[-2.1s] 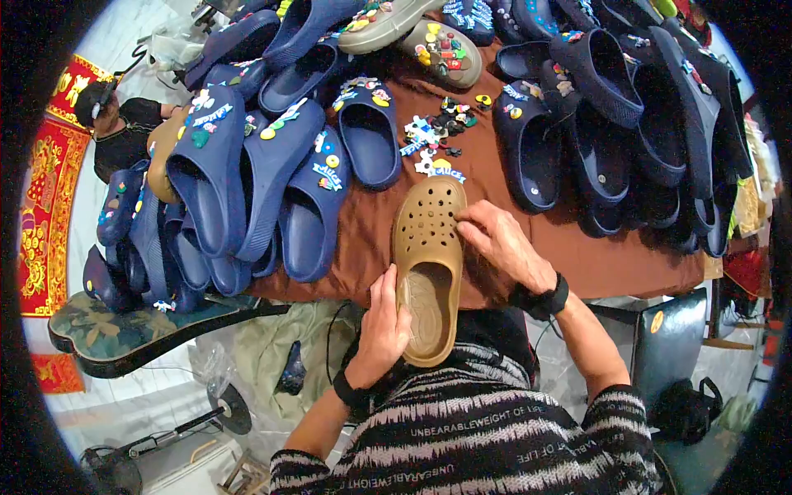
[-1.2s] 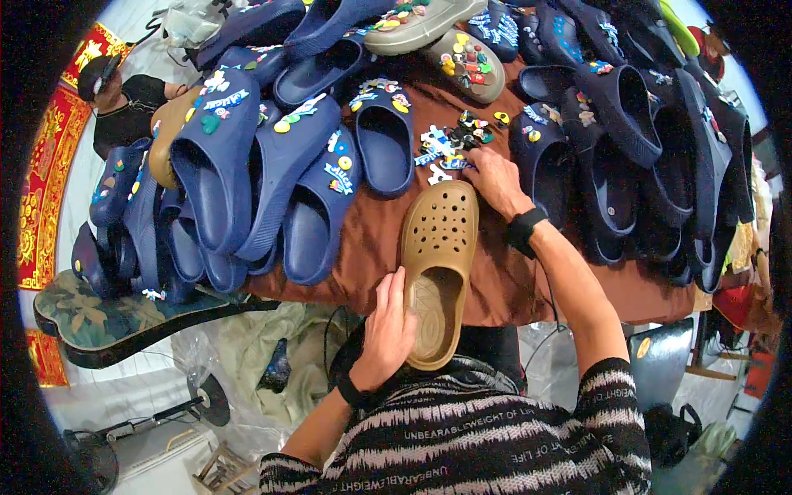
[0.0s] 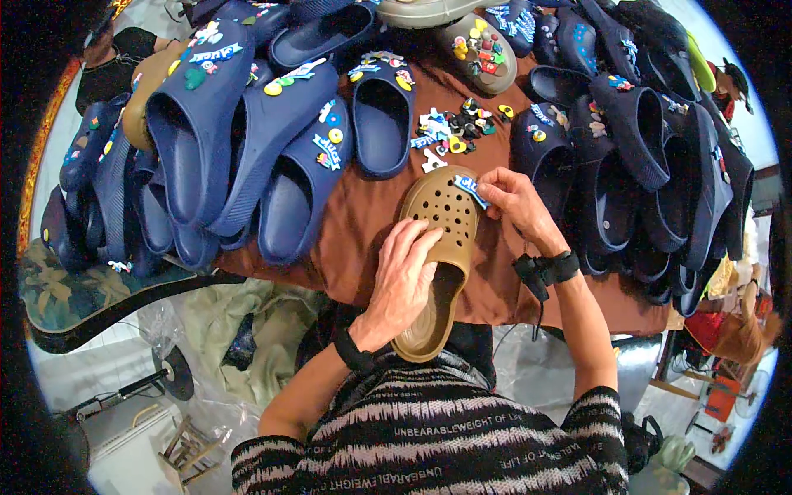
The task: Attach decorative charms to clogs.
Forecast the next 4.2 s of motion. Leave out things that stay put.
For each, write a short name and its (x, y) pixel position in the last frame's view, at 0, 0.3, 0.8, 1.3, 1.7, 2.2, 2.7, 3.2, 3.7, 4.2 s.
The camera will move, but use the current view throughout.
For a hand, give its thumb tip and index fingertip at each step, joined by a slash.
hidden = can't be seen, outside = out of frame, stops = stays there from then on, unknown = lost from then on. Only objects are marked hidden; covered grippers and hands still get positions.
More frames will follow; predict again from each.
blue Alice lettering charm: (470, 189) (472, 205) (466, 211) stops
white cartoon dog charm with blue hat: hidden hidden hidden hidden hidden hidden hidden (446, 125) (469, 178) (464, 191)
right hand: (478, 186)/(477, 191) (478, 200)/(478, 207) (469, 212)/(478, 217) (470, 214)/(481, 217) (475, 210)/(482, 211) (457, 204)/(483, 193) (441, 128)/(441, 117) (456, 132)/(457, 136) (472, 174)/(471, 179) (467, 184)/(476, 176)

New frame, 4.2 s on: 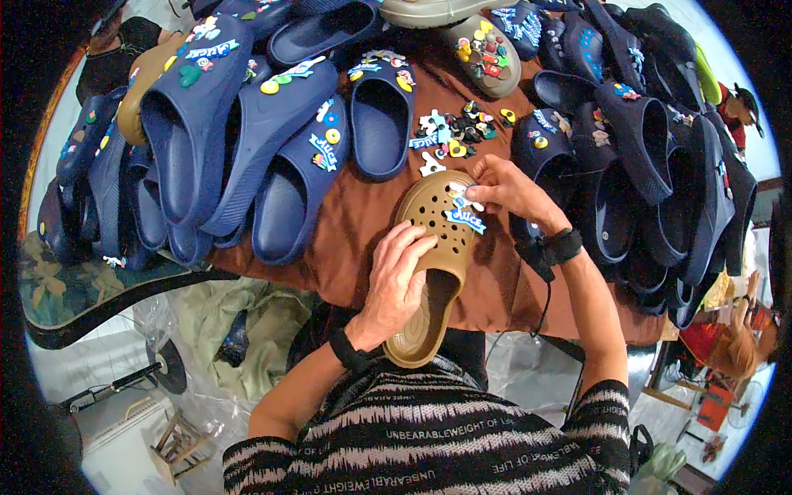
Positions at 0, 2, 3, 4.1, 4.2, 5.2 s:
white cartoon dog charm with blue hat: (462, 196) (479, 181) (461, 193) (470, 174) (469, 174) (441, 191)
right hand: (465, 188)/(475, 180) (485, 188)/(483, 188) (472, 205)/(470, 200) (478, 189)/(476, 183) (477, 186)/(475, 179) (462, 199)/(449, 192)

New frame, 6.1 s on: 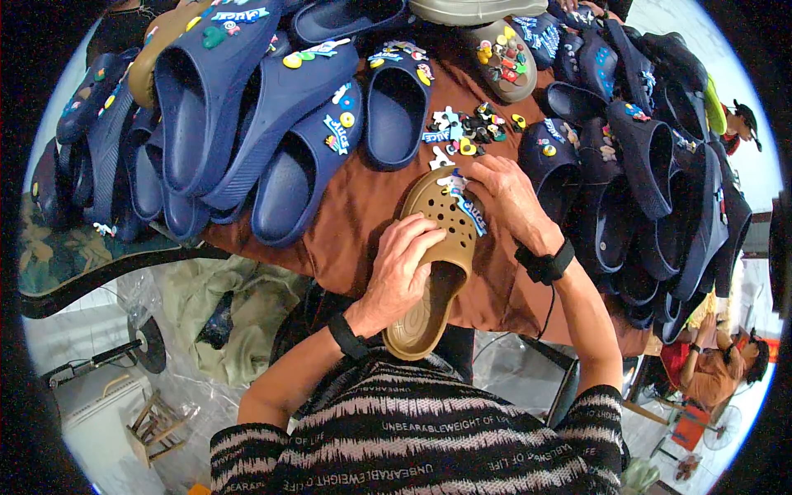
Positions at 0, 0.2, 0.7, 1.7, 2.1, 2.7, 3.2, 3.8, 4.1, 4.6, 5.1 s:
white cartoon dog charm with blue hat: (454, 183) (453, 183) (458, 184) (474, 189) stops
small black and gold charm: hidden hidden hidden hidden (478, 146) (480, 169) (488, 185) (470, 187) (463, 181) (465, 191) (467, 192)
right hand: (471, 186)/(465, 173) (469, 186)/(466, 176) (458, 211)/(466, 199) (490, 153)/(487, 149) (479, 154)/(482, 146) (487, 172)/(490, 171) (490, 195)/(492, 185) (483, 197)/(489, 189) (474, 192)/(478, 185) (479, 205)/(478, 199) (481, 208)/(474, 202)

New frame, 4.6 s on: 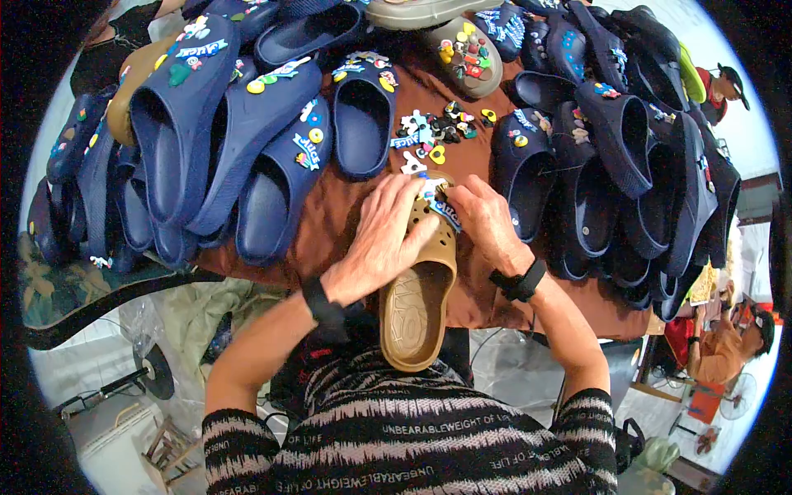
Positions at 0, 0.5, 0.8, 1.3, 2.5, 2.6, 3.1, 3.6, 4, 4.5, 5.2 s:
small black and gold charm: (443, 192) (444, 192) (453, 193) (452, 200) (455, 198) stops
left hand: (432, 225)/(420, 180) (406, 269)/(429, 229) (400, 269)/(427, 231) (393, 266)/(422, 227) unknown
right hand: (455, 205)/(453, 198) (458, 207)/(450, 202) (464, 200)/(456, 193) (462, 204)/(458, 194) (468, 203)/(466, 194) (466, 203)/(465, 195) (459, 208)/(466, 207) (461, 208)/(460, 200) (462, 213)/(460, 203) (480, 147)/(481, 141) (469, 138)/(465, 124)

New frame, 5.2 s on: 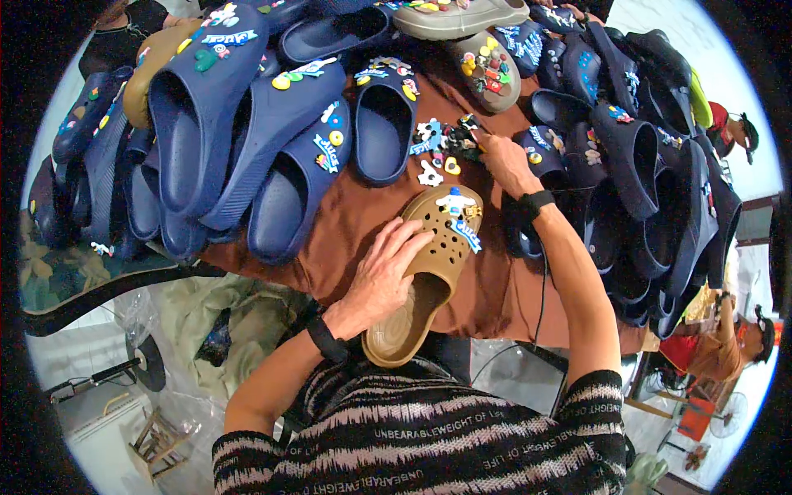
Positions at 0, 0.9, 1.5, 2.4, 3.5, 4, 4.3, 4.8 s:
yellow heart charm: hidden (455, 187) (428, 214) (433, 210) (432, 197) (425, 221) (425, 226) (428, 217)
left hand: (404, 276)/(428, 237) (406, 273)/(417, 231) (409, 274)/(416, 235) (409, 273)/(421, 240) (410, 271)/(422, 237) (410, 271)/(422, 237) (411, 270)/(423, 239) (420, 282)/(425, 239)
right hand: (486, 152)/(482, 138) (457, 189)/(455, 187) (429, 214)/(430, 200) (433, 208)/(438, 194) (444, 200)/(438, 195) (442, 226)/(438, 219) (442, 234)/(434, 221) (469, 190)/(466, 183)

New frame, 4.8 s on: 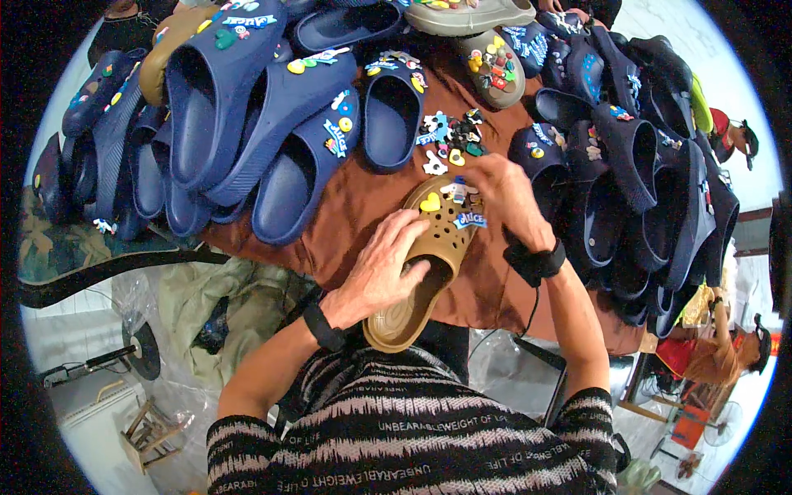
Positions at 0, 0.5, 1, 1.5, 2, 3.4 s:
white square charm with black back: hidden hidden (495, 149) (489, 232) hidden hidden
right hand: (471, 179)/(467, 173) (485, 154)/(489, 148) (490, 156)/(494, 151) (491, 239)/(493, 225) (468, 233)/(464, 217) (466, 235)/(467, 226)

